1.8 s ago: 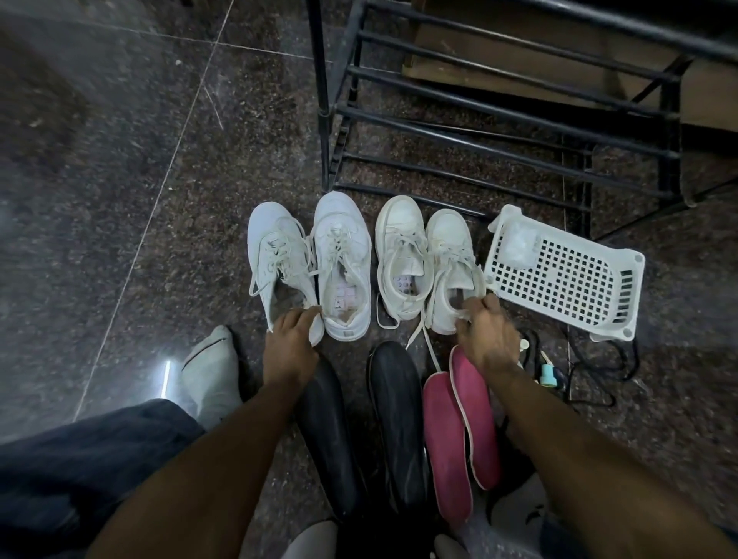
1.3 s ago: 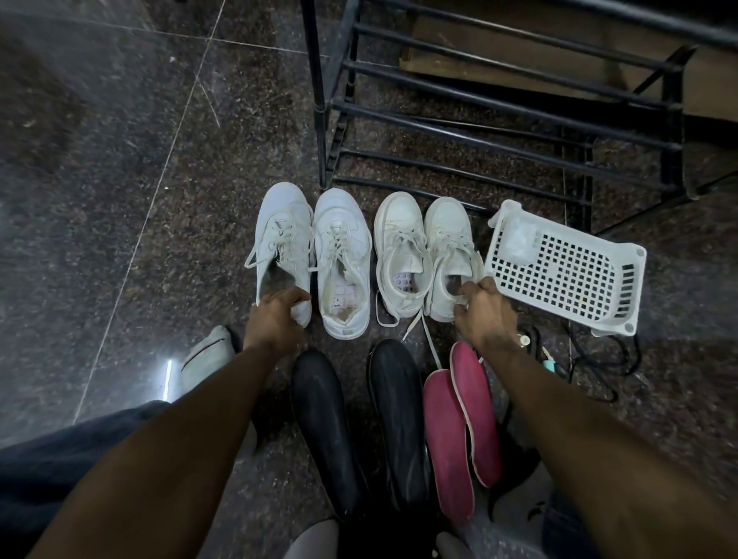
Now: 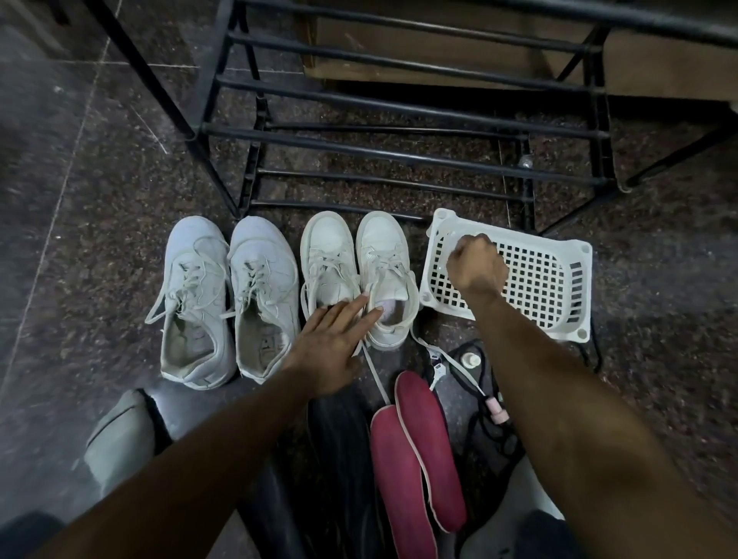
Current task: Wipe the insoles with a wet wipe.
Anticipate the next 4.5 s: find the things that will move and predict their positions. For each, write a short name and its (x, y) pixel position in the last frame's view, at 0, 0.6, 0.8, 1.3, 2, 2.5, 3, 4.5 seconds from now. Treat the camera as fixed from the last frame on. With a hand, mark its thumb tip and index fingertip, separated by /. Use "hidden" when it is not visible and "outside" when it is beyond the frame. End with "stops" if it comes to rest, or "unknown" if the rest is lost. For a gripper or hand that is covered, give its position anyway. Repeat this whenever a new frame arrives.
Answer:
white wet wipe: (434, 280) (390, 342) (346, 392) (314, 455) (322, 469) (324, 443) (306, 457) (360, 453)
left hand: (358, 356)/(380, 302) (351, 335)/(362, 339) (333, 374)/(334, 378) (304, 425)/(300, 437) (313, 448)/(312, 427) (345, 444)/(322, 422) (292, 430)/(301, 412) (319, 469)/(318, 456)
right hand: (464, 251)/(460, 251) (409, 333)/(406, 324) (370, 364)/(353, 375) (332, 429)/(331, 437) (347, 413)/(339, 421) (340, 417)/(326, 418) (331, 424)/(329, 418) (378, 438)/(367, 428)

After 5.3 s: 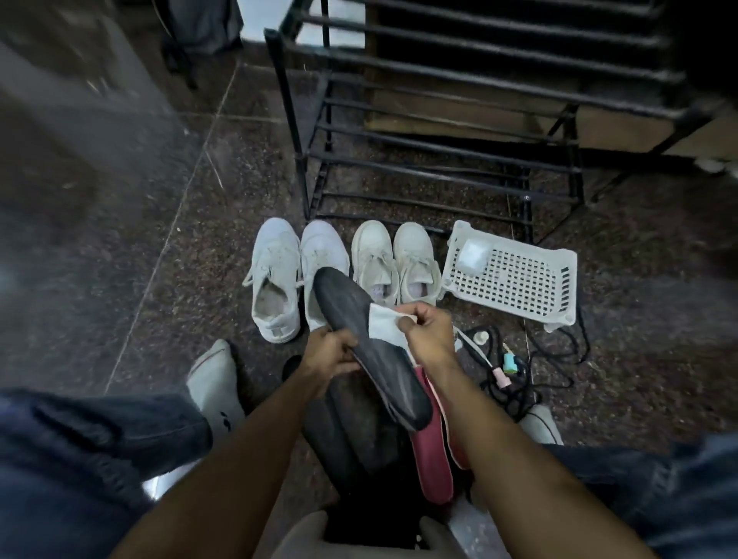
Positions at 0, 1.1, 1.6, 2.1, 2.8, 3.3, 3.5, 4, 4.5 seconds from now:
white wet wipe: (389, 325) (397, 285) (391, 293) (368, 328) (424, 242) (436, 240) (387, 323) (390, 321) (418, 262)
black insole: (371, 348) (390, 357) (395, 357) (383, 355) (396, 366) (400, 368) (390, 370) (382, 372) (382, 372)
left hand: (353, 345)/(359, 337) (376, 277)/(425, 291) (379, 271)/(431, 293) (368, 270)/(413, 296) (390, 281)/(449, 309) (394, 285)/(449, 309) (386, 285)/(434, 313) (382, 284)/(425, 305) (384, 289)/(436, 316)
right hand: (399, 325)/(391, 313) (404, 281)/(393, 269) (404, 285)/(390, 286) (377, 324)/(359, 320) (435, 231)/(427, 217) (444, 232)/(436, 223) (392, 315)/(380, 312) (390, 311)/(380, 303) (423, 254)/(413, 245)

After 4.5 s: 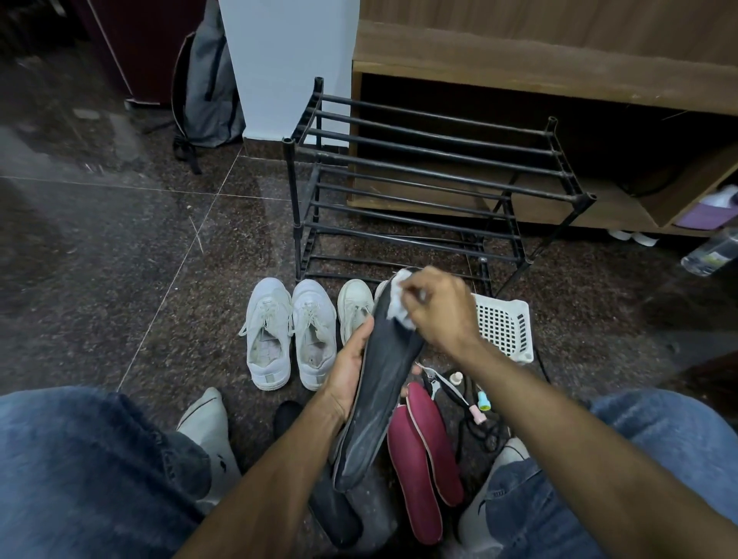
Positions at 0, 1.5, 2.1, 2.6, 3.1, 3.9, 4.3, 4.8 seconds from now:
white wet wipe: (400, 299) (394, 309) (359, 373) (379, 331) (395, 328) (394, 340) (369, 347) (372, 352)
black insole: (378, 382) (375, 413) (369, 413) (367, 418) (365, 421) (362, 411) (362, 398) (361, 381)
left hand: (376, 318)/(416, 340) (364, 319)/(409, 335) (361, 317)/(396, 337) (367, 321)/(405, 341) (376, 324)/(410, 340) (372, 325)/(402, 335) (348, 312)/(382, 314) (334, 301)/(381, 311)
right hand: (404, 292)/(396, 286) (400, 297)/(390, 295) (369, 371)/(356, 373) (388, 334)/(370, 326) (407, 330)/(391, 318) (402, 335)/(388, 327) (380, 344)/(373, 348) (377, 351)/(374, 342)

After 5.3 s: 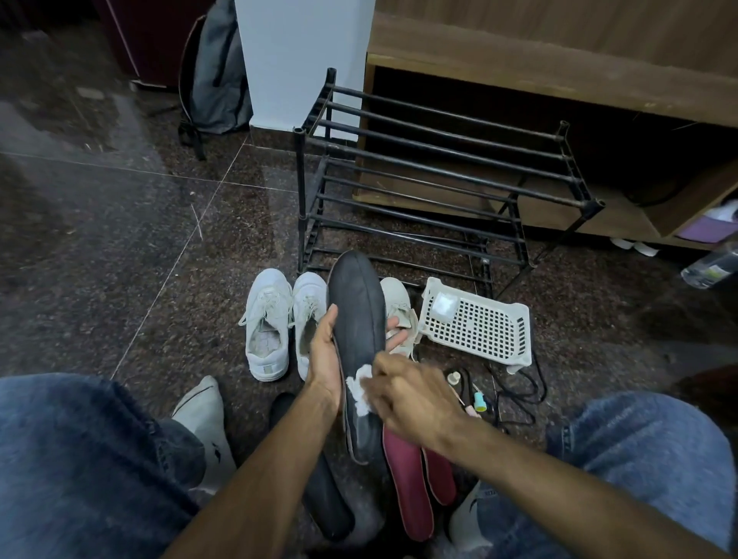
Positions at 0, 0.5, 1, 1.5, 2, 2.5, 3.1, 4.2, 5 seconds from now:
white wet wipe: (360, 390) (361, 387) (342, 381) (361, 355) (369, 322) (358, 359) (356, 358) (367, 351) (383, 303)
black insole: (360, 352) (367, 339) (361, 330) (352, 316) (365, 341) (349, 313) (356, 299) (359, 291) (387, 302)
left hand: (342, 308)/(385, 319) (344, 299)/(390, 307) (341, 290)/(390, 297) (326, 280)/(379, 287) (362, 308)/(391, 318) (330, 292)/(373, 300) (345, 302)/(397, 316) (345, 299)/(387, 304) (372, 309)/(407, 313)
right hand: (371, 384)/(378, 398) (376, 382)/(388, 398) (353, 379)/(367, 386) (371, 358)/(366, 356) (374, 321)/(371, 318) (363, 362)/(361, 357) (367, 364)/(359, 365) (374, 355)/(378, 362) (390, 300)/(390, 305)

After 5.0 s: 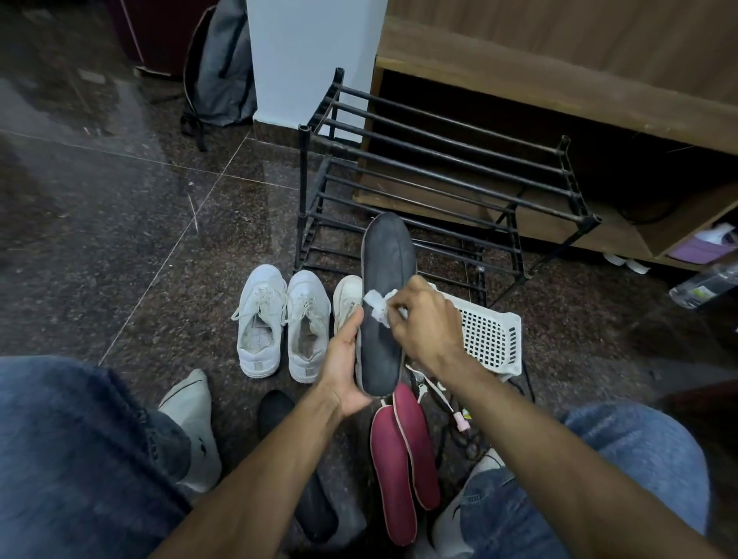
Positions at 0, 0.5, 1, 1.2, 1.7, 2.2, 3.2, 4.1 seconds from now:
white wet wipe: (379, 305) (387, 297) (362, 363) (385, 306) (370, 373) (363, 367) (369, 362) (365, 387)
black insole: (384, 304) (389, 306) (372, 319) (381, 326) (354, 299) (362, 310) (387, 329) (373, 322)
left hand: (369, 310)/(403, 317) (374, 314)/(404, 322) (360, 306)/(395, 317) (373, 309)/(402, 318) (335, 287)/(379, 293) (343, 297)/(386, 305) (365, 307)/(403, 322) (354, 303)/(395, 323)
right hand: (387, 302)/(386, 307) (395, 295)/(392, 295) (370, 363)/(377, 371) (393, 303)/(391, 304) (384, 382)/(394, 391) (369, 364)/(372, 370) (374, 362)/(376, 368) (383, 402)/(397, 405)

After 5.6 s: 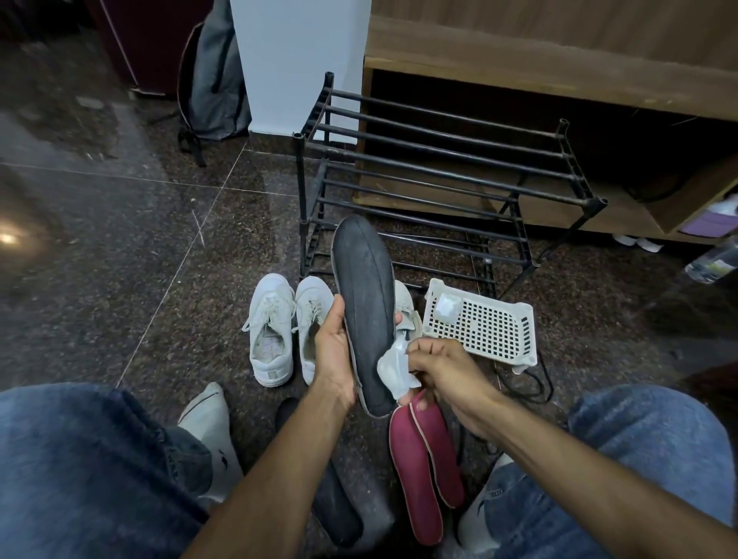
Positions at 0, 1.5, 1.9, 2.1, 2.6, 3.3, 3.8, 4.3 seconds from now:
white wet wipe: (395, 368) (388, 377) (373, 383) (386, 315) (398, 314) (383, 371) (388, 403) (383, 400)
black insole: (367, 315) (364, 316) (372, 318) (392, 336) (398, 342) (403, 337) (395, 339) (386, 330)
left hand: (348, 295)/(394, 306) (346, 298)/(395, 311) (353, 302)/(398, 312) (376, 314)/(412, 319) (384, 319)/(416, 324) (385, 326)/(417, 333) (377, 322)/(408, 331) (368, 314)/(402, 325)
right hand: (404, 364)/(397, 371) (392, 370)/(390, 352) (388, 374)/(387, 385) (393, 304)/(394, 309) (399, 303)/(400, 306) (388, 366)/(395, 374) (386, 390)/(394, 397) (384, 389)/(390, 392)

